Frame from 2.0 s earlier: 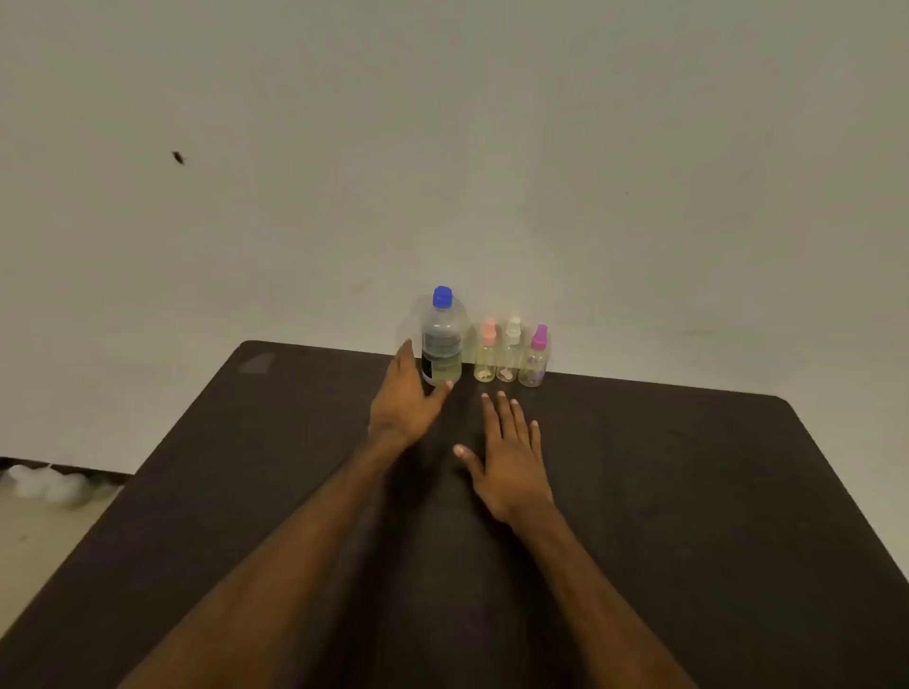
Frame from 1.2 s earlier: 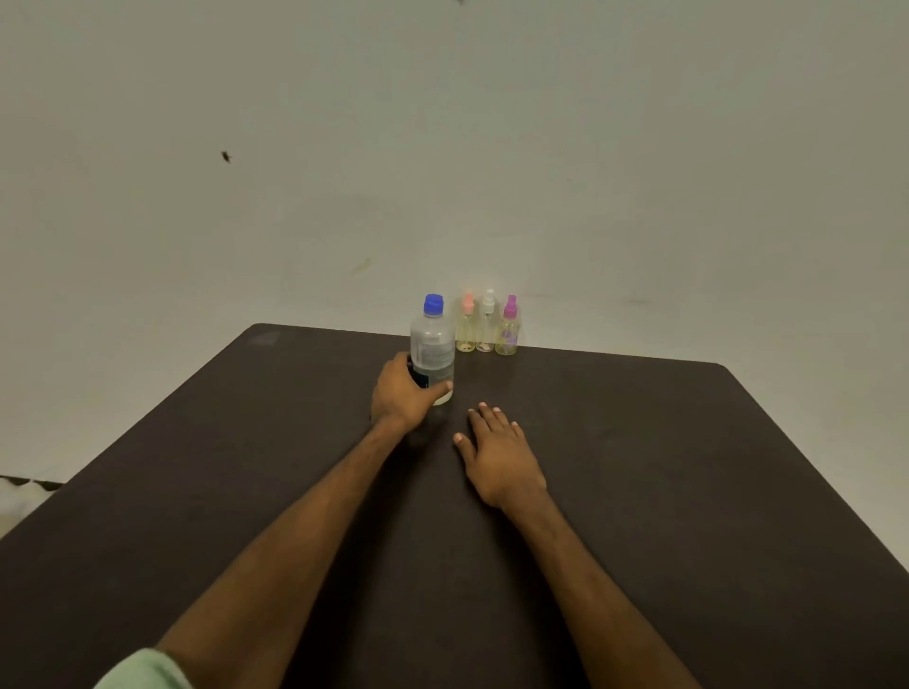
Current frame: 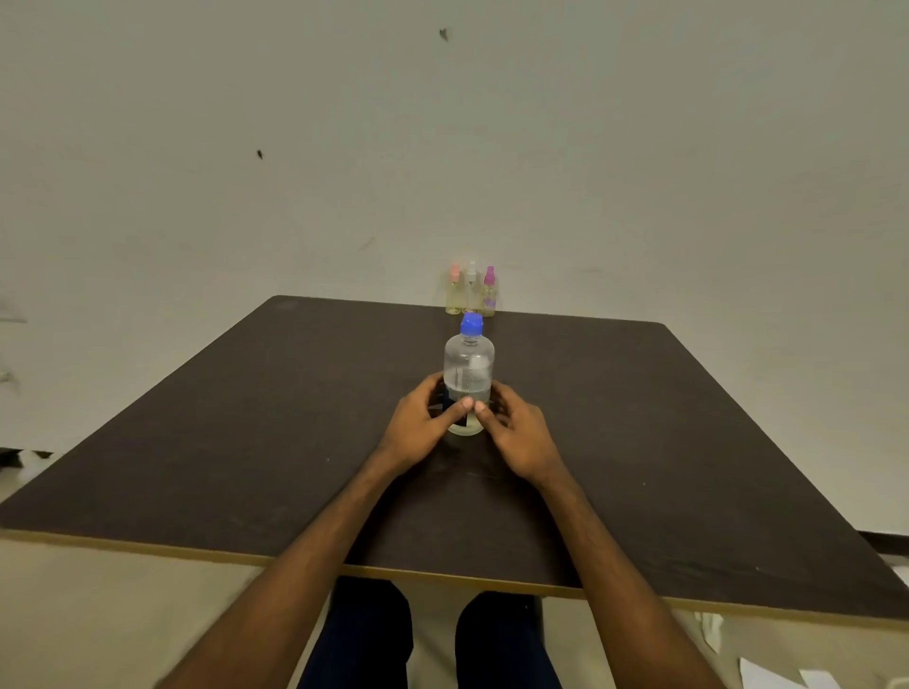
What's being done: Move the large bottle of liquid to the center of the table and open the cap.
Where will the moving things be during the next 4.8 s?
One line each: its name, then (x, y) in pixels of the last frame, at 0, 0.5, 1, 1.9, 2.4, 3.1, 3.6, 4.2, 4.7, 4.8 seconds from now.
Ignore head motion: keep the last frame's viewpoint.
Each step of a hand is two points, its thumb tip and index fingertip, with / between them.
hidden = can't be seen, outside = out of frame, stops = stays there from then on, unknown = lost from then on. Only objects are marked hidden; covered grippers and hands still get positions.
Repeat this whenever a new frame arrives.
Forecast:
right hand: (473, 407)/(480, 380) (474, 409)/(480, 382) (475, 408)/(478, 380) (475, 416)/(482, 385) (478, 409)/(480, 389) (499, 358)/(499, 351) (444, 328)/(462, 327) (454, 340)/(464, 327) (448, 340)/(466, 322) (454, 342)/(466, 329)

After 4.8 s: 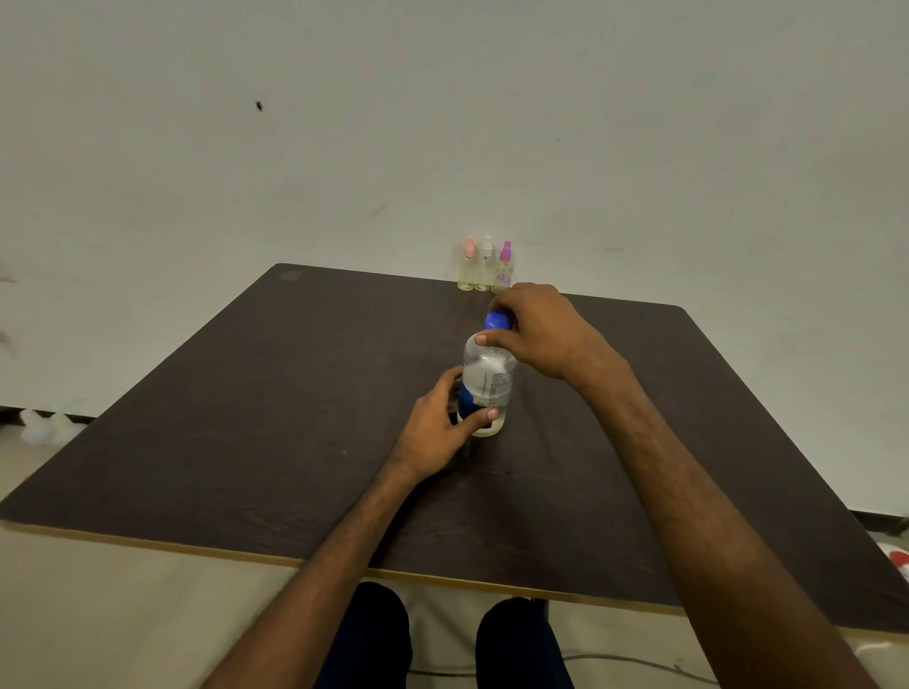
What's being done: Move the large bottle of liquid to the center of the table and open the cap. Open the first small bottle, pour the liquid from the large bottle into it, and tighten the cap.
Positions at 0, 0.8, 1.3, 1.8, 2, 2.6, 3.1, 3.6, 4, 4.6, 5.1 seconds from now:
large clear bottle with blue label: (486, 382) (487, 382) (488, 382) (511, 375) (518, 371) (520, 370) stops
blue screw cap: (497, 321) (510, 307) (551, 397) stops
small clear bottle for pink sprayer: (467, 274) (467, 274) (467, 274) (467, 274) (467, 274) (467, 274) (467, 274) (467, 274) (466, 262) (460, 266) (408, 311)
pink spray cap with tube: (470, 249) (470, 249) (470, 249) (470, 249) (470, 249) (470, 249) (470, 249) (470, 249) (466, 245) (459, 248) (409, 287)
left hand: (496, 413)/(476, 370) (496, 413)/(476, 370) (502, 415)/(472, 370) (523, 408)/(490, 364) (530, 405)/(499, 362) (524, 416)/(499, 360) (432, 368)/(423, 328) (402, 340)/(386, 320) (400, 329)/(389, 311) (401, 326)/(390, 305) (401, 335)/(383, 294)
right hand: (479, 338)/(490, 323) (495, 318)/(499, 303) (540, 405)/(554, 388) (539, 409)/(550, 388) (546, 408)/(558, 382) (548, 407)/(563, 388) (573, 286)/(583, 277) (421, 274)/(441, 267) (447, 264)/(473, 255) (450, 261)/(467, 254) (394, 303)/(412, 293)

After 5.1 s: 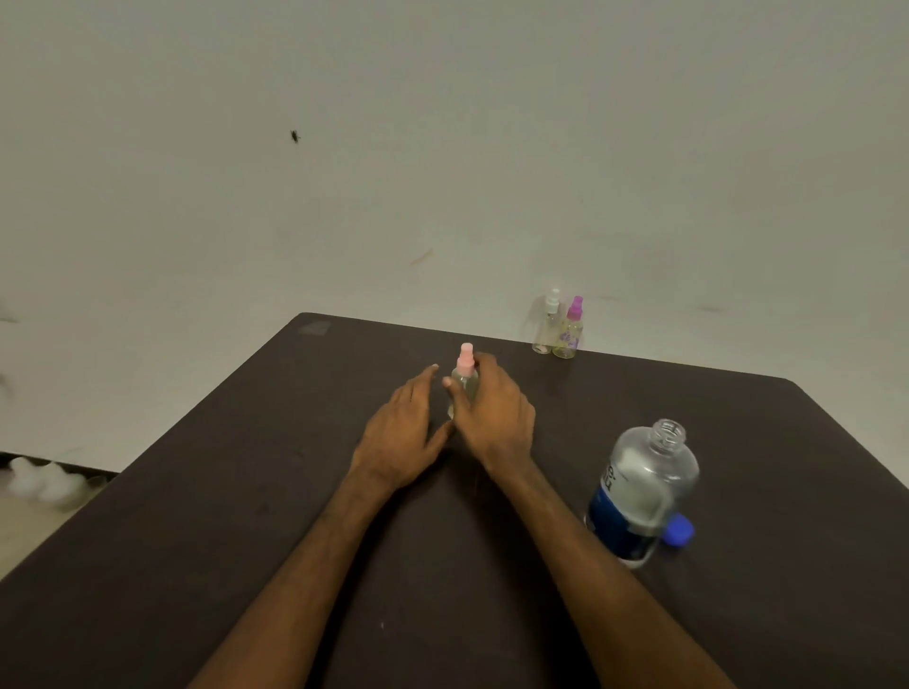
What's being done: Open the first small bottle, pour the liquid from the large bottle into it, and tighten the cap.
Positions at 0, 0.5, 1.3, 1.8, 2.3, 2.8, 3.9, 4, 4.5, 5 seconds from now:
small clear bottle for pink sprayer: (462, 386) (459, 507) (460, 508) (460, 501) (460, 499) (457, 489) (439, 488) (442, 490) (448, 491) (451, 492)
pink spray cap with tube: (466, 357) (514, 490) (513, 505) (510, 500) (510, 501) (508, 500) (516, 504) (517, 505) (519, 522) (519, 522)
left hand: (456, 422)/(433, 366) (486, 533)/(469, 484) (489, 529)/(475, 485) (481, 524)/(470, 483) (480, 524)/(467, 481) (470, 515)/(463, 467) (463, 504)/(439, 464) (466, 509)/(443, 465) (468, 519)/(447, 462) (470, 527)/(453, 476)
right hand: (449, 380)/(470, 366) (499, 491)/(497, 487) (505, 521)/(496, 491) (495, 523)/(493, 478) (493, 521)/(500, 470) (506, 507)/(507, 480) (511, 508)/(527, 473) (510, 510)/(527, 472) (521, 516)/(543, 468) (613, 499)/(710, 450)

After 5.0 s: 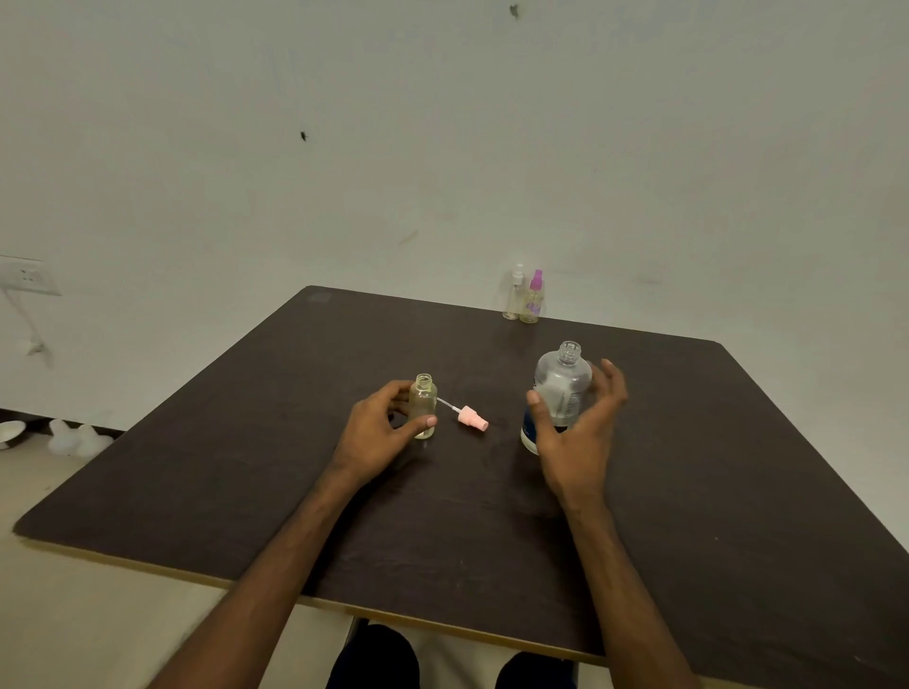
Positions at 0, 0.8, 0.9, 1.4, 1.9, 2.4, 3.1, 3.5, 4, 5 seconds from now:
large clear bottle with blue label: (557, 396) (512, 395) (502, 395) (493, 397) (500, 396) (501, 396) (507, 391) stops
right hand: (530, 395)/(600, 362) (491, 424)/(531, 358) (492, 425)/(521, 359) (494, 426)/(504, 361) (503, 422)/(505, 360) (506, 423)/(504, 360) (518, 420)/(503, 356) (521, 417)/(501, 353) (523, 416)/(500, 352) (528, 413)/(498, 350)

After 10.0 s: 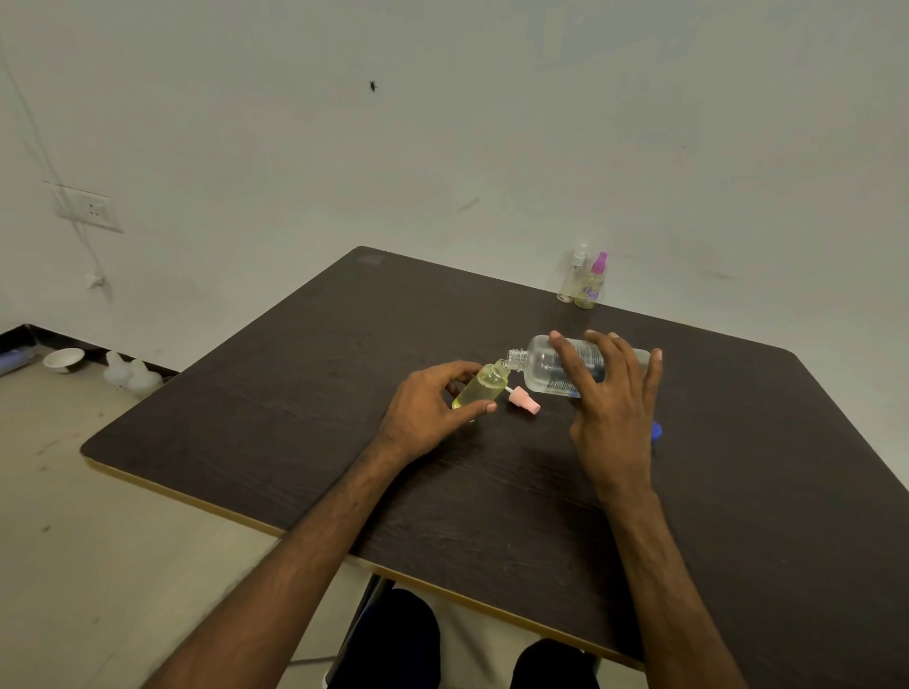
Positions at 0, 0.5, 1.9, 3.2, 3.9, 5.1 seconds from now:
large clear bottle with blue label: (574, 367) (573, 365) (594, 374) (596, 367) stops
pink spray cap with tube: (524, 401) (524, 401) (524, 401) (539, 370) (529, 337) (483, 357)
right hand: (594, 404)/(565, 328) (594, 403)/(566, 329) (560, 383)/(623, 345) (546, 374)/(546, 352) (544, 327)/(539, 319) (487, 348)/(484, 343)

